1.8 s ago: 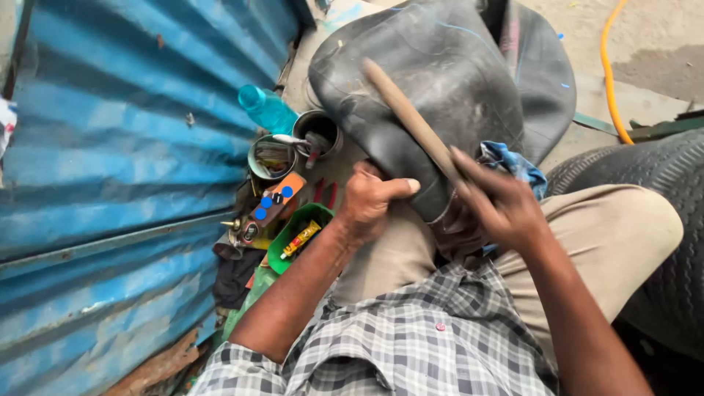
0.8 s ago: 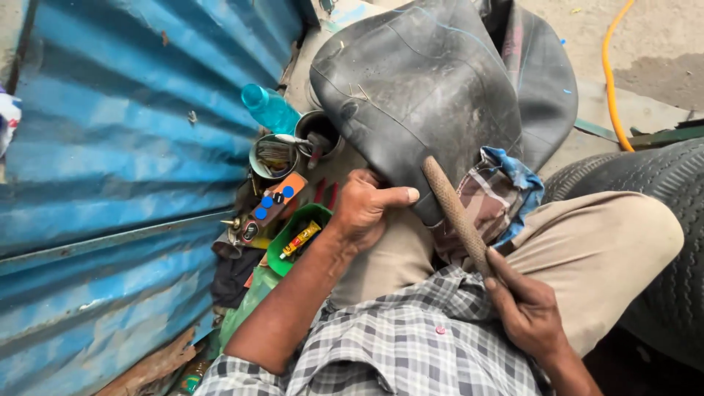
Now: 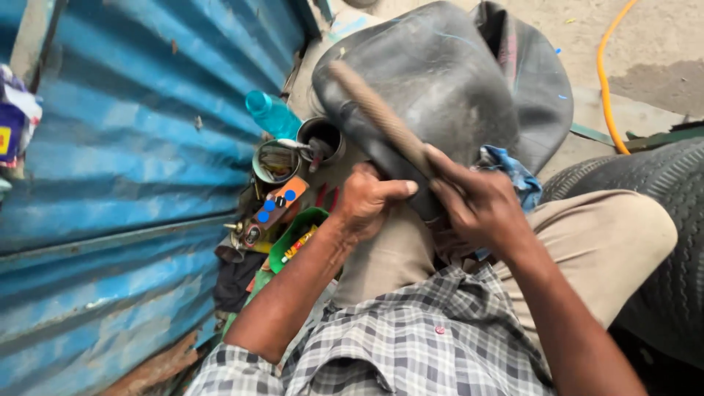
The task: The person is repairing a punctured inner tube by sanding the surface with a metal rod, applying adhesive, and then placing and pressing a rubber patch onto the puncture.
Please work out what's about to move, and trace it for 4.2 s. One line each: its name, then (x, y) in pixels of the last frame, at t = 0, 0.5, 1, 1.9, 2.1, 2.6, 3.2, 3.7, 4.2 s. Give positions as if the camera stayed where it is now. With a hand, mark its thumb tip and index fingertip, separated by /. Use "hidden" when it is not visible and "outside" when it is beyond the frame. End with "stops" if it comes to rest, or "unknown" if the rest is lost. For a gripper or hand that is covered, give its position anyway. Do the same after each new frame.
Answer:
metal rasp rod: (385, 119) (395, 124) (423, 162) (473, 169) (406, 136) (409, 144) (395, 85) (400, 117) (384, 118)
black rubber inner tube: (445, 97) (442, 100) (433, 94) (423, 90) (429, 94) (424, 94) (432, 91) (435, 99) (428, 95)
left hand: (410, 187)/(418, 169) (407, 187)/(410, 169) (405, 189)/(409, 166) (406, 191)/(403, 171) (409, 190)/(411, 178) (408, 189)/(407, 176) (409, 186)/(408, 168) (402, 182)/(390, 149) (397, 175)/(387, 143)
right hand: (443, 187)/(441, 148) (440, 192)/(438, 154) (462, 224)/(460, 193) (506, 231)/(508, 195) (447, 203)/(447, 168) (445, 213)/(446, 177) (437, 163)/(439, 125) (442, 185)/(443, 148) (426, 179)/(425, 141)

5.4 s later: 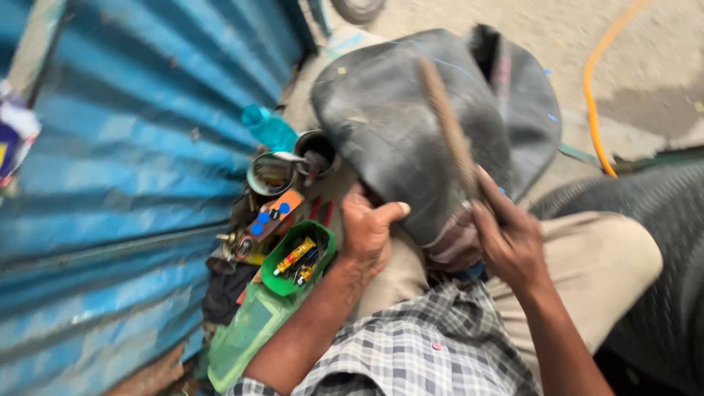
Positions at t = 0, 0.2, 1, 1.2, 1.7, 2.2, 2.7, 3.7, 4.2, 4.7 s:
metal rasp rod: (453, 132) (427, 197) (461, 150) (419, 164) (419, 150) (447, 219) (445, 223) (447, 210) (442, 191) (447, 191)
black rubber inner tube: (435, 119) (433, 115) (438, 122) (441, 119) (446, 122) (451, 115) (446, 111) stops
left hand: (405, 207)/(394, 173) (404, 205)/(397, 173) (405, 206)/(398, 167) (406, 203)/(402, 175) (408, 207)/(406, 175) (414, 207)/(411, 173) stops
right hand: (471, 205)/(476, 172) (459, 259)/(459, 224) (483, 222)/(485, 190) (454, 225)/(454, 191) (457, 213)/(459, 180) (472, 278)/(473, 246) (473, 286)/(473, 254) (473, 275)/(473, 242) (476, 255)/(474, 223) (478, 250)/(473, 218)

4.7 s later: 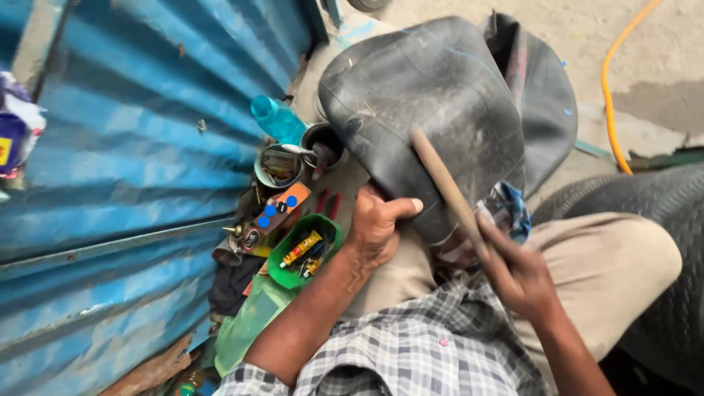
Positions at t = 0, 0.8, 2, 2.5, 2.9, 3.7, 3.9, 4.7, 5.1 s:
metal rasp rod: (450, 191) (484, 128) (432, 165) (447, 195) (451, 223) (474, 127) (449, 216) (439, 114) (438, 122)
black rubber inner tube: (448, 112) (451, 123) (454, 118) (451, 118) (446, 113) (450, 124) (444, 115) (462, 122) (457, 123)
right hand: (481, 252)/(477, 219) (508, 206)/(509, 173) (466, 233)/(464, 198) (472, 261)/(476, 229) (483, 279)/(487, 247) (481, 209)/(491, 174) (494, 263)/(496, 230) (465, 179)/(471, 142) (463, 196)/(471, 161)

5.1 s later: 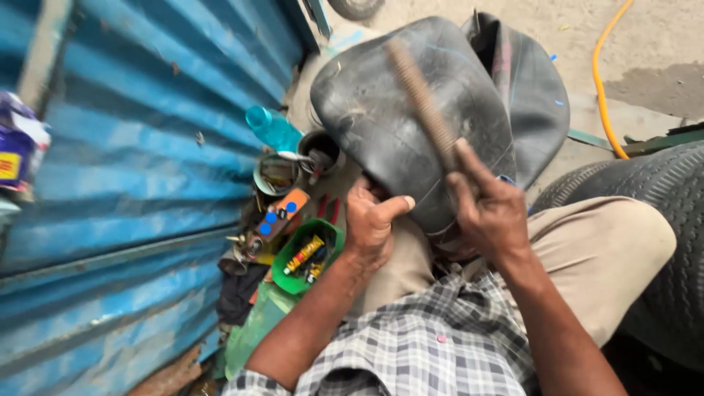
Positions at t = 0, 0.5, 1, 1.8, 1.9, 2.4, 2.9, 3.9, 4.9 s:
metal rasp rod: (428, 111) (490, 142) (478, 148) (412, 105) (466, 113) (469, 118) (482, 143) (469, 188) (446, 195)
left hand: (409, 201)/(402, 169) (411, 196)/(400, 164) (407, 197)/(398, 159) (410, 195)/(403, 160) (411, 196)/(400, 158) (404, 192)/(394, 150) (407, 194)/(407, 169) (411, 191)/(412, 164) (406, 196)/(405, 169)
right hand: (457, 184)/(463, 149) (503, 219)/(513, 188) (495, 222)/(504, 189) (460, 180)/(464, 145) (478, 185)/(482, 152) (492, 190)/(496, 156) (502, 221)/(503, 190) (488, 257)/(492, 221) (484, 240)/(485, 208)

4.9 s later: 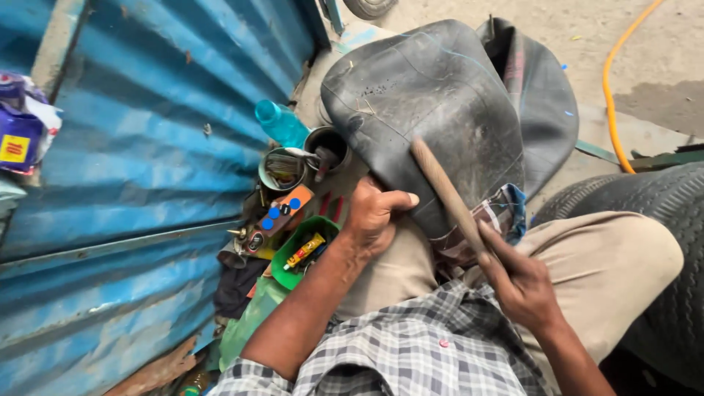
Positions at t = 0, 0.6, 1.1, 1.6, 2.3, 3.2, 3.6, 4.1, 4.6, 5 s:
metal rasp rod: (452, 201) (442, 117) (394, 129) (419, 108) (454, 198) (441, 275) (438, 296) (457, 299) stops
yellow adhesive tube: (305, 250) (305, 250) (305, 250) (305, 250) (305, 250) (305, 250) (309, 247) (305, 263) (442, 280) (483, 250)
small white cap: (286, 267) (286, 267) (286, 267) (286, 267) (286, 267) hidden hidden hidden (400, 253) (442, 227)
left hand: (412, 200)/(413, 173) (411, 204)/(415, 171) (412, 202)/(403, 162) (403, 203)/(399, 168) (415, 202)/(416, 170) (309, 207)/(307, 196) (306, 265)/(306, 252) (302, 280)/(294, 266) (425, 296)/(427, 267) (422, 269)/(423, 247)
right hand: (489, 248)/(490, 216) (472, 184)/(479, 150) (446, 198)/(445, 163) (457, 177)/(462, 143) (490, 251)/(487, 220) (492, 313)/(487, 276) (499, 296)/(500, 262) (483, 274)/(482, 248) (472, 300)/(473, 270) (521, 258)/(511, 232)

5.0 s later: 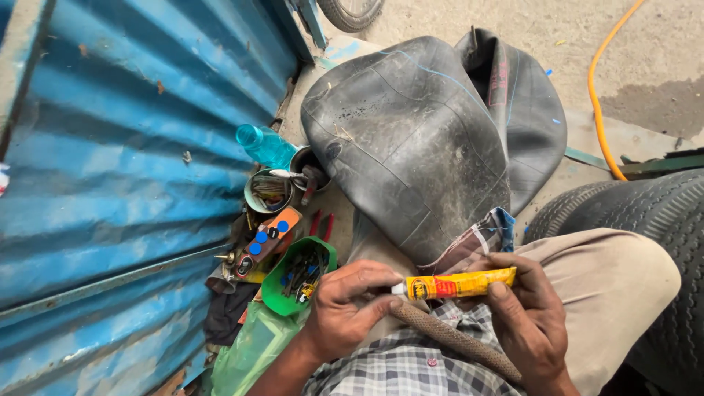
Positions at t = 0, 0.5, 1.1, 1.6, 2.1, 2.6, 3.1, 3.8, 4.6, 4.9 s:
yellow adhesive tube: (459, 284) (470, 257) (469, 221) (467, 211) (465, 208) (465, 201) (462, 198) stops
small white cap: (398, 289) (381, 279) (374, 239) (379, 226) (383, 222) (388, 211) (373, 210) (337, 222) (334, 225) (342, 223)
left hand: (398, 305)/(397, 282) (409, 267)/(401, 258) (400, 240)/(392, 201) (396, 223)/(393, 188) (403, 214)/(402, 199) (410, 209)/(403, 190) (398, 208)/(395, 190) (377, 219)/(368, 200) (375, 221)/(368, 204) (382, 214)/(375, 197)
right hand: (498, 288)/(489, 260) (509, 258)/(507, 224) (506, 221)/(510, 179) (506, 210)/(508, 171) (503, 207)/(504, 174) (500, 198)/(500, 169) (498, 197)/(503, 166) (499, 192)/(513, 155) (499, 186)/(503, 158) (500, 186)/(502, 158)

